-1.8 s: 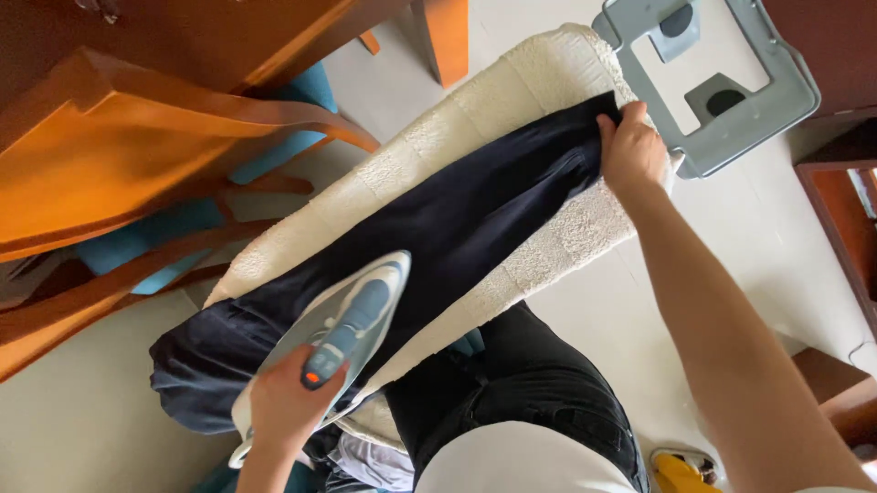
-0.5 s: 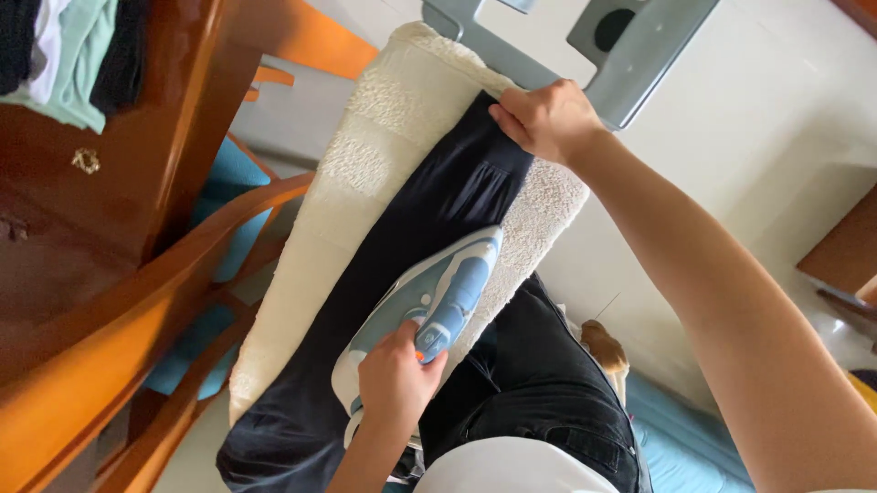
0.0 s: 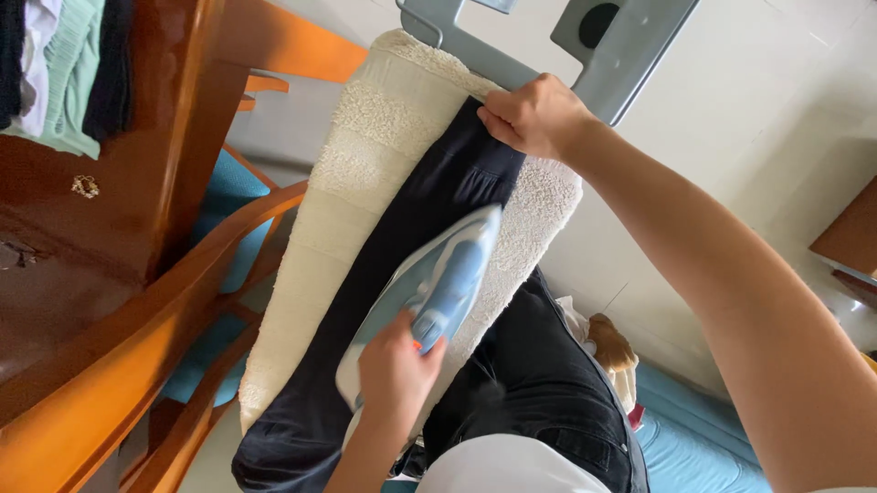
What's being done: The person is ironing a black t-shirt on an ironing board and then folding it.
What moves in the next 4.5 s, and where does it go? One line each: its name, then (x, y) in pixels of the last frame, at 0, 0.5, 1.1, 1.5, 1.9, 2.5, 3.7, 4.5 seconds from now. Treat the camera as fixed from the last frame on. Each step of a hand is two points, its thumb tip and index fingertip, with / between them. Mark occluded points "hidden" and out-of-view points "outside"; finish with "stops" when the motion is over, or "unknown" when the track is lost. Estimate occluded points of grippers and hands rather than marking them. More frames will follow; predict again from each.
blue and white steam iron: (428, 299) (400, 330) (406, 354) (378, 400) (412, 345) (415, 343) (422, 272) (379, 380)
black long-sleeved t-shirt: (370, 281) (357, 287) (365, 299) (348, 316) (354, 309) stops
left hand: (439, 333)/(415, 320) (409, 365)/(381, 364) (417, 393)/(391, 373) (389, 442)/(366, 433) (426, 380)/(401, 363) (430, 379)/(407, 362) (434, 305)/(407, 298) (395, 415)/(367, 414)
right hand: (483, 113)/(513, 116) (481, 109)/(506, 114) (480, 114)/(505, 117) (392, 196)/(398, 179) (388, 207)/(382, 188) (402, 162)/(403, 155) (498, 101)/(513, 60) (515, 95)/(520, 64)

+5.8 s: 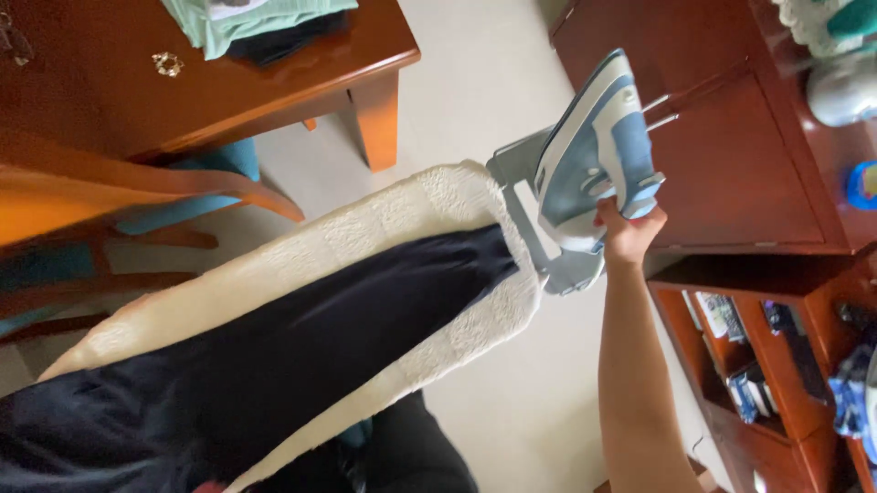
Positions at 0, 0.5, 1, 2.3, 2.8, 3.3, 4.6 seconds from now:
blue and white steam iron: (596, 157) (587, 147) (576, 142) (521, 178) stops
black long-sleeved t-shirt: hidden hidden (243, 386) (248, 389) (266, 368) (279, 319) (356, 229)
right hand: (606, 202)/(613, 195) (601, 192)/(603, 188) (583, 183)/(602, 170) (325, 413)/(318, 431) (276, 316)/(262, 310) (265, 283)/(256, 268) outside

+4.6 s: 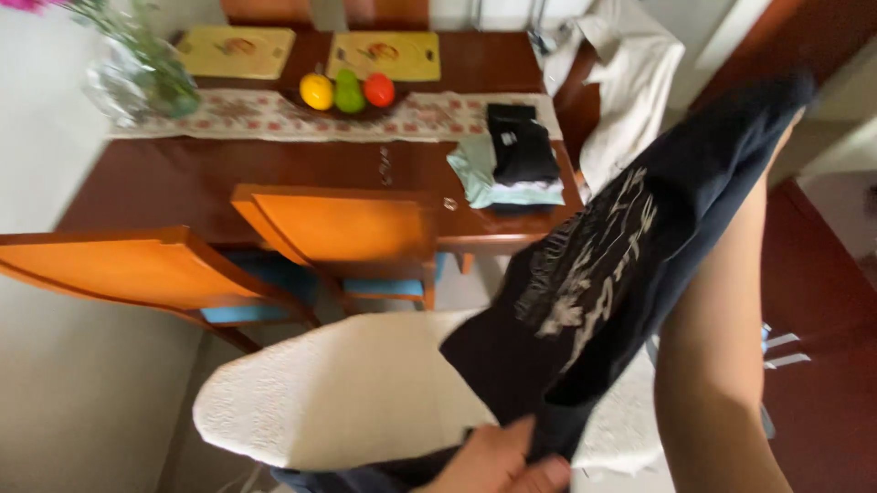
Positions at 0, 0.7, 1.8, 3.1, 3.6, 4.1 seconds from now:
black long-sleeved t-shirt: (603, 281) (427, 322) (453, 326) (446, 350) (441, 348) (435, 349)
left hand: (560, 463)/(553, 416) (333, 397)/(343, 403) (315, 325)/(295, 322) (308, 317)/(298, 318) (320, 365)/(308, 385) (299, 379)/(296, 391)
right hand: (771, 82)/(752, 87) (439, 205)/(450, 176) (560, 259)/(575, 250) (549, 284)/(553, 289) (556, 351)/(566, 367) (578, 383)/(581, 391)

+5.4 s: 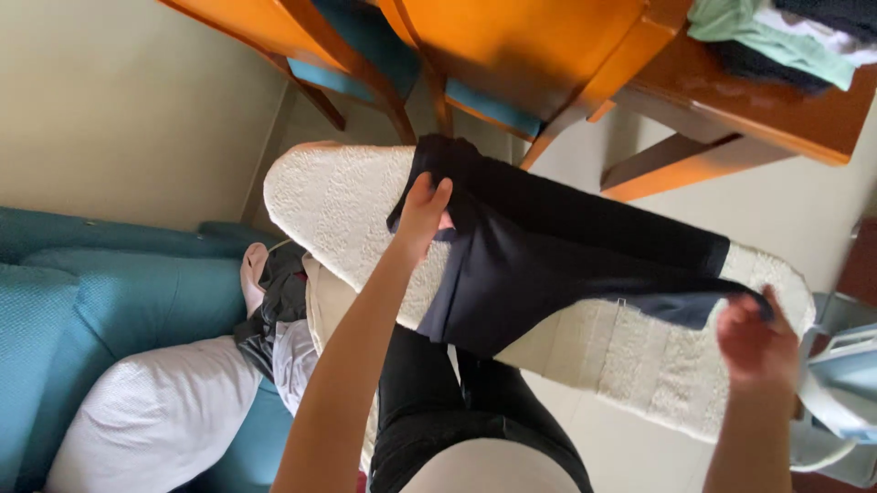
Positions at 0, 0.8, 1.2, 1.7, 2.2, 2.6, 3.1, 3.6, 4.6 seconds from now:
black long-sleeved t-shirt: (534, 253) (543, 238) (546, 231) (535, 241) (562, 228) (555, 239) (561, 251) (546, 261) (547, 262)
left hand: (442, 188)/(441, 185) (406, 199)/(402, 206) (428, 287)/(415, 276) (462, 339)/(456, 336) (413, 208)/(391, 176) (402, 227)/(399, 221) (408, 230)/(403, 229) (374, 265)/(366, 262) (387, 288)/(377, 262)
right hand: (765, 305)/(760, 305) (735, 255)/(743, 263) (611, 330)/(596, 333) (462, 380)/(471, 344) (668, 305)/(603, 262) (631, 362)/(626, 352) (712, 325)/(717, 335) (696, 365)/(696, 370) (462, 224)/(472, 207)

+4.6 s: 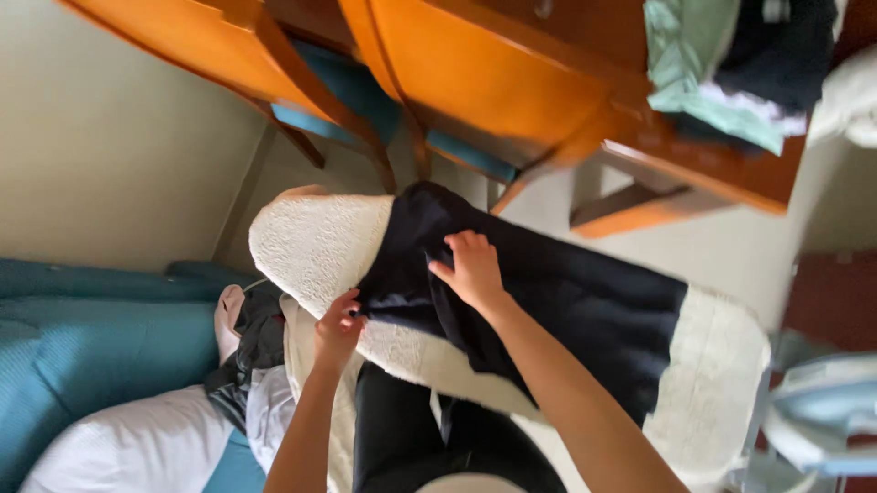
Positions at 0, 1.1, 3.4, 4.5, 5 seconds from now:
black long-sleeved t-shirt: (521, 301) (540, 289) (525, 283) (574, 321) (587, 327)
left hand: (362, 319)/(354, 292) (428, 238)/(421, 232) (398, 269)/(419, 260) (559, 284)/(587, 284) (569, 273)/(572, 267)
right hand: (440, 261)/(450, 245) (648, 418)/(652, 407) unknown

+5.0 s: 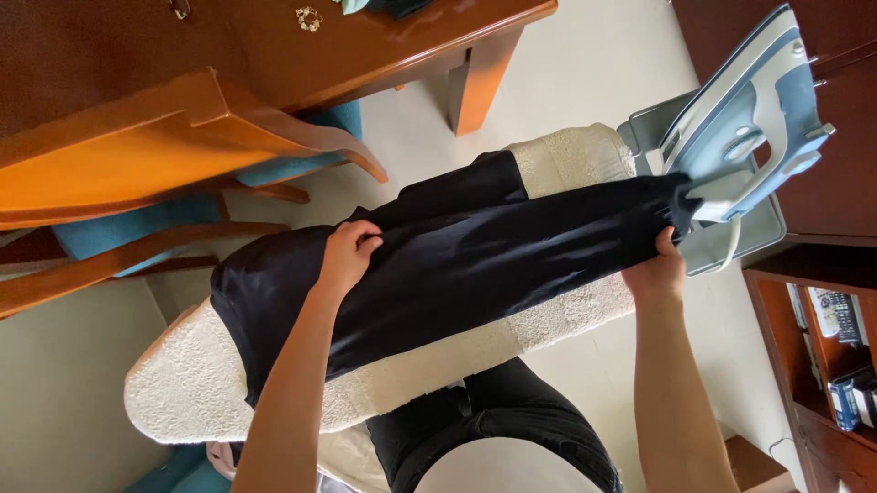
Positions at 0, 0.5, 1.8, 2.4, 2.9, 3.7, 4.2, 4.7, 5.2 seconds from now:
blue and white steam iron: (747, 126) (747, 126) (747, 126) (747, 126) (747, 126) (666, 171) (561, 258) (552, 264) (625, 269)
black long-sleeved t-shirt: (438, 267) (435, 261) (375, 279) (380, 287) (377, 270) stops
left hand: (383, 243)/(381, 235) (406, 260)/(399, 232) (413, 275)/(396, 268) (492, 225)/(481, 202) (494, 225)/(487, 205) (439, 306)/(406, 261) (445, 315)/(397, 263) (443, 318)/(393, 261) (437, 318)/(395, 265)
right hand: (670, 226)/(650, 206) (671, 211)/(668, 192) (509, 269)/(531, 255) (522, 283)/(536, 285) (560, 282)/(577, 277) (693, 191)/(701, 166) (554, 283)/(552, 262) (541, 275)/(548, 255) (627, 261)/(640, 246)

